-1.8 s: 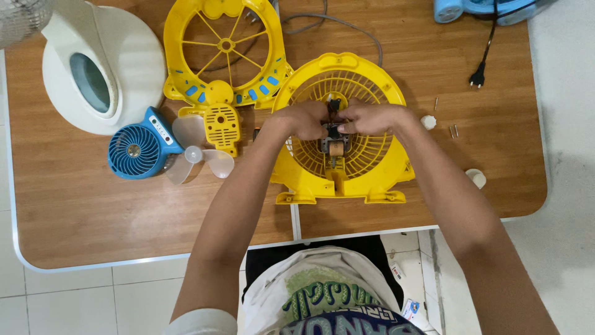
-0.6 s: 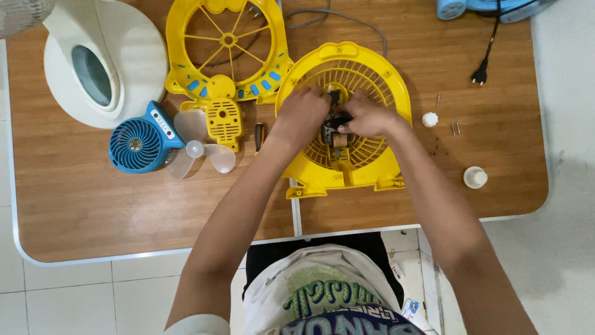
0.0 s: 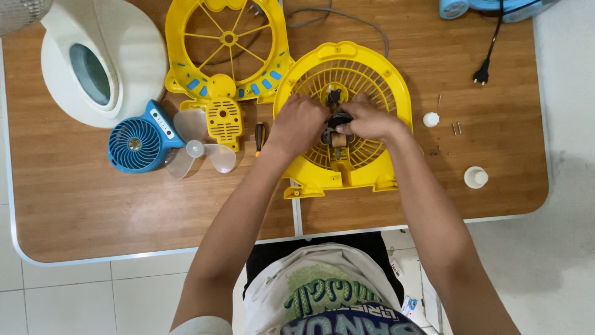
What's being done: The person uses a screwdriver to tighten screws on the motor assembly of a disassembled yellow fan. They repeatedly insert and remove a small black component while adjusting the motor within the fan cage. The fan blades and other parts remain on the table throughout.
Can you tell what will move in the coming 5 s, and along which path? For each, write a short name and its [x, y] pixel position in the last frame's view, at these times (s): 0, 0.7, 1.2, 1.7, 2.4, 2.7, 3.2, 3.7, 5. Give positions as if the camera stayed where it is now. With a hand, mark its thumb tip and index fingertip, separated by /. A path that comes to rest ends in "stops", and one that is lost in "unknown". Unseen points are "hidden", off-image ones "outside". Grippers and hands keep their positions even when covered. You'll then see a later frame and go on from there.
orange and black screwdriver: [260, 136] [260, 136] [260, 136] [260, 136] [260, 136] [260, 136] [260, 136] hidden [328, 112]
left hand: [322, 125]/[320, 123] [323, 128]/[321, 115] [322, 123]/[323, 118] [323, 124]/[326, 115] [322, 128]/[322, 119] [319, 123]/[323, 116] [317, 111]/[324, 103] [256, 136]/[255, 122] [331, 119]/[328, 101]

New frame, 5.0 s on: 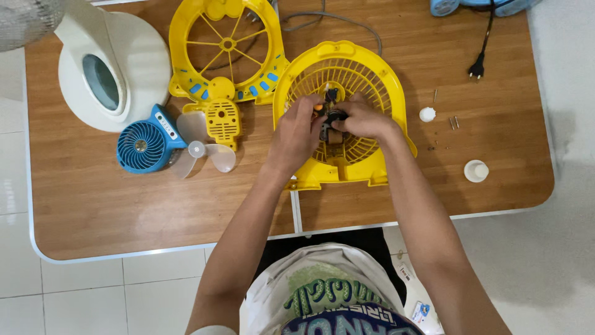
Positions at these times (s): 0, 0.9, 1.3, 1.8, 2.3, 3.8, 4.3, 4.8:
orange and black screwdriver: [319, 110] [318, 102] [319, 105] [322, 109] [324, 114] [333, 113] [327, 110] [321, 113]
left hand: [323, 117]/[318, 99] [336, 115]/[338, 92] [319, 115]/[334, 95] [328, 119]/[339, 100] [319, 117]/[331, 102] [339, 120]/[332, 101] [323, 120]/[332, 96] [316, 114]/[326, 94]

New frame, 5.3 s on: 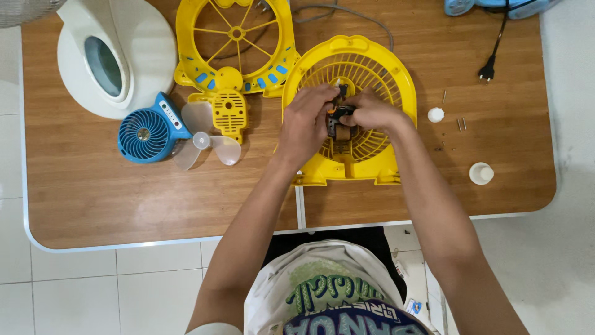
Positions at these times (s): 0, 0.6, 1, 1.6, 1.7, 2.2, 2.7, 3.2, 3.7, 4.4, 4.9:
orange and black screwdriver: [330, 108] [329, 99] [331, 98] [333, 92] [332, 92] [335, 93] [330, 94] [332, 93] [334, 91] [337, 89] [330, 93]
left hand: [327, 104]/[335, 90] [337, 105]/[334, 83] [336, 104]/[330, 92] [342, 98]/[329, 85] [340, 95]/[328, 87] [343, 104]/[336, 83] [325, 96]/[338, 76] [339, 96]/[333, 83] [331, 101]/[345, 82] [335, 96]/[340, 80] [338, 95]/[330, 83]
right hand: [343, 122]/[340, 111] [340, 119]/[340, 105] [337, 113]/[327, 97] [333, 108]/[334, 99] [335, 109]/[328, 97] [334, 108]/[331, 96] [333, 107]/[331, 104] [332, 108]/[330, 93] [333, 108]/[331, 97] [334, 108]/[332, 91] [338, 107]/[332, 98]

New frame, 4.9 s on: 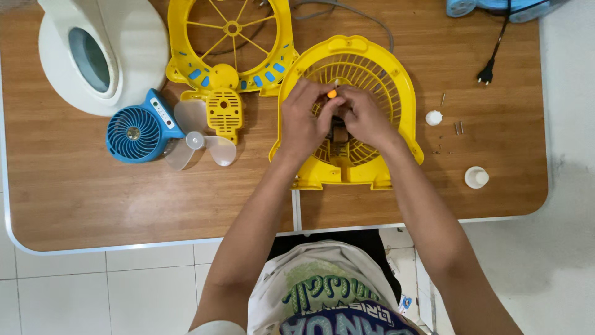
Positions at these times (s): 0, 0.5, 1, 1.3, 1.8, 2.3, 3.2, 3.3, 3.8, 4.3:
left hand: [340, 97]/[332, 85] [344, 100]/[332, 85] [345, 103]/[348, 83] [341, 99]/[330, 86] [341, 104]/[336, 82] [345, 106]/[323, 101] [347, 101]/[329, 93] [347, 101]/[328, 94] [339, 104]/[339, 91] [335, 102]/[341, 84]

